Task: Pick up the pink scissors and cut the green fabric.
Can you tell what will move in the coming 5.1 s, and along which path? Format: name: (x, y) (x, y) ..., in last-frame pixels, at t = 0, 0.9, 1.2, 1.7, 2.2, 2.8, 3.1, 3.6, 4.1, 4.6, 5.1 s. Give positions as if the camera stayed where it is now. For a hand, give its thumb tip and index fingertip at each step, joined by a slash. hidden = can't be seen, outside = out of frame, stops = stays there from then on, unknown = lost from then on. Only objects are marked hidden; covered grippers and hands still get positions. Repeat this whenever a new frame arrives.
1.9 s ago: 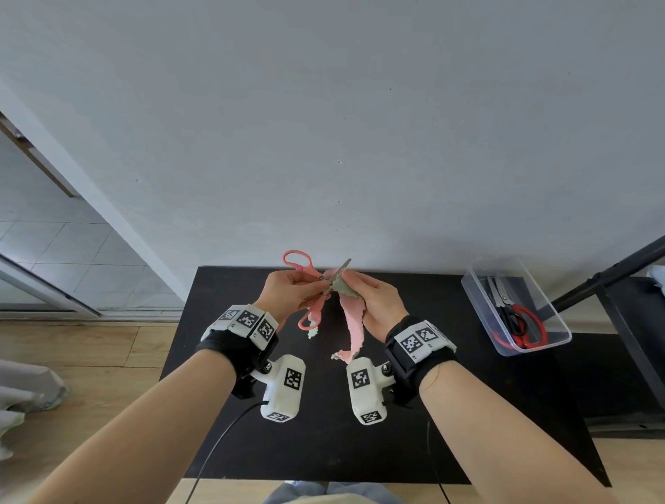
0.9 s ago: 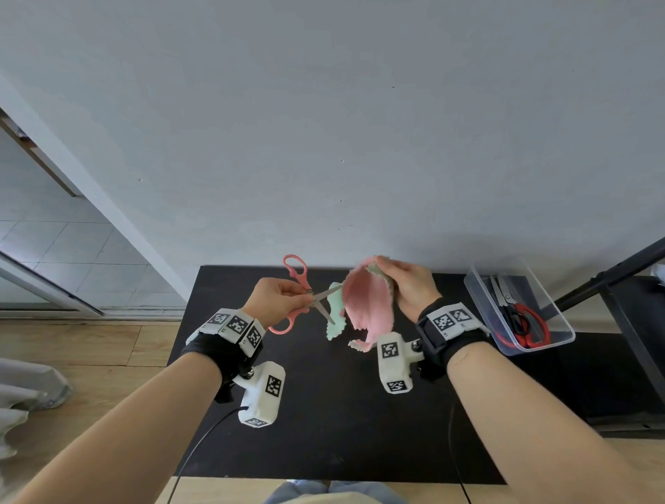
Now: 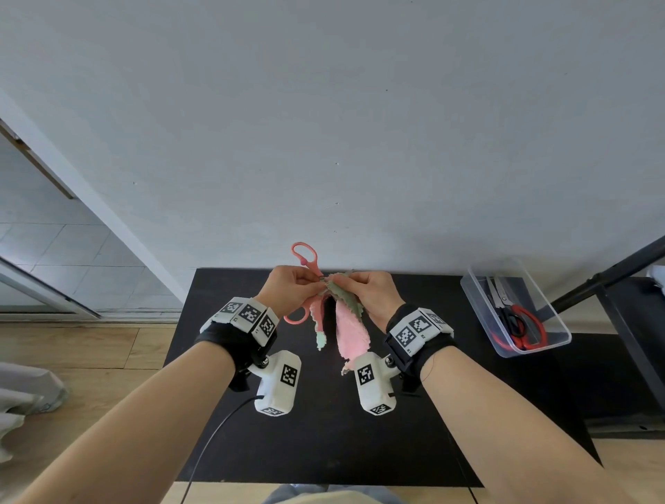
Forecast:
pink scissors: (320, 281) (309, 293) (313, 290) (323, 283) (329, 282) (332, 280) (330, 287) (323, 284) (325, 283) (327, 289) (314, 292)
green and pink fabric: (347, 317) (361, 311) (359, 310) (349, 309) (347, 318) (349, 319) (349, 321) (355, 310) (329, 330) (334, 327) (354, 305)
left hand: (324, 286)/(324, 284) (313, 307)/(313, 298) (310, 293)/(316, 299) (320, 286)/(326, 293) (325, 282)/(327, 285) (321, 277)/(327, 277) (317, 282)/(321, 282) (308, 279)/(313, 277) (313, 279)/(320, 280) (313, 282)/(319, 283) (307, 285)/(306, 281)
right hand: (332, 278)/(330, 282) (366, 269)/(363, 273) (367, 268)/(363, 272) (345, 269)/(338, 274) (334, 276)/(331, 280) (337, 270)/(333, 279) (339, 275)/(335, 283) (360, 267)/(351, 272) (332, 282)/(326, 282) (339, 281)/(333, 284) (364, 259)/(360, 261)

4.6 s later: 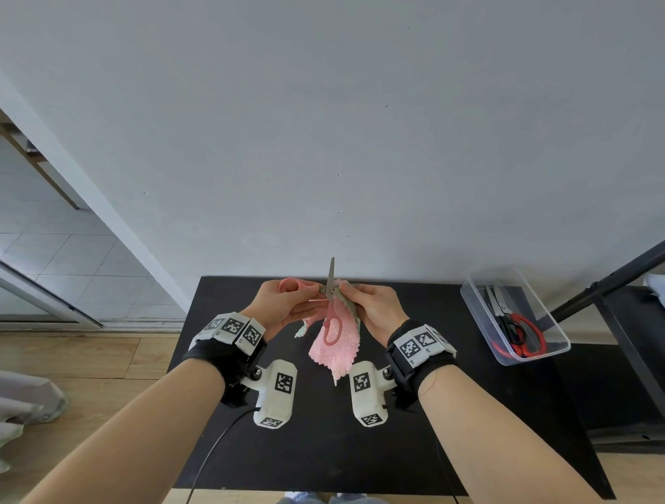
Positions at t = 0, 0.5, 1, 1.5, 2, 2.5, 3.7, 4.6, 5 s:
pink scissors: (329, 295) (317, 297) (320, 315) (316, 312) (314, 315) (305, 314) (303, 317) (284, 292) (309, 291)
green and pink fabric: (336, 333) (356, 311) (345, 330) (345, 336) (348, 339) (350, 336) (347, 337) (340, 338) (344, 343)
left hand: (316, 288)/(321, 289) (310, 290)/(309, 287) (325, 303)/(320, 297) (320, 304)/(319, 295) (317, 304)/(317, 294) (310, 303)/(311, 295) (304, 309)/(302, 304) (238, 266)/(268, 282) (264, 272)/(298, 287)
right hand: (341, 287)/(335, 291) (365, 266)/(361, 268) (328, 301)/(324, 295) (323, 295)/(329, 305) (324, 315)/(326, 317) (338, 310)/(342, 313) (327, 314)/(329, 316) (332, 318)/(332, 319) (310, 316)/(309, 316)

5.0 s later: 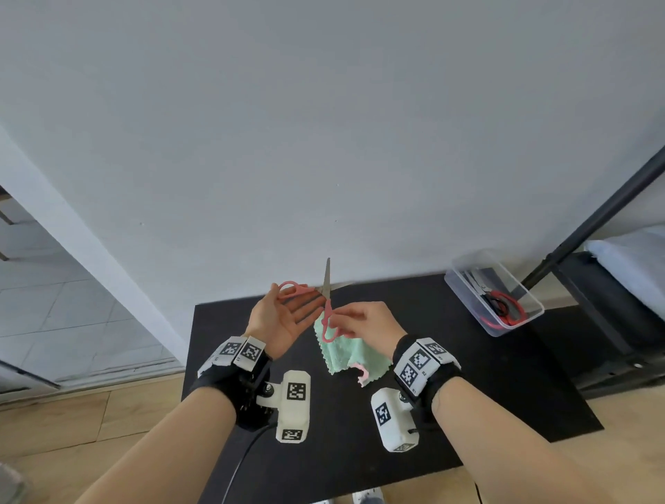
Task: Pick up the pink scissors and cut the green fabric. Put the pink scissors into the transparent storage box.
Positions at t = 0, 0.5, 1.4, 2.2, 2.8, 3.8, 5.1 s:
pink scissors: (325, 294) (351, 305) (364, 311) (473, 296) (498, 288) hidden (492, 292)
green and pink fabric: (351, 351) (351, 351) (351, 351) (351, 351) (351, 351) (351, 351) (352, 330)
left hand: (278, 283)/(314, 291) (321, 317)/(330, 313) (359, 336)/(358, 330) (433, 310)/(433, 313) (461, 308)/(469, 312) (416, 305)/(424, 308) (299, 374)/(307, 374)
right hand: (331, 317)/(328, 318) (354, 323)/(350, 322) (359, 314)/(362, 318) (468, 304)/(470, 307) (495, 291)/(501, 302) (484, 271)/(482, 271) (379, 325)/(386, 328)

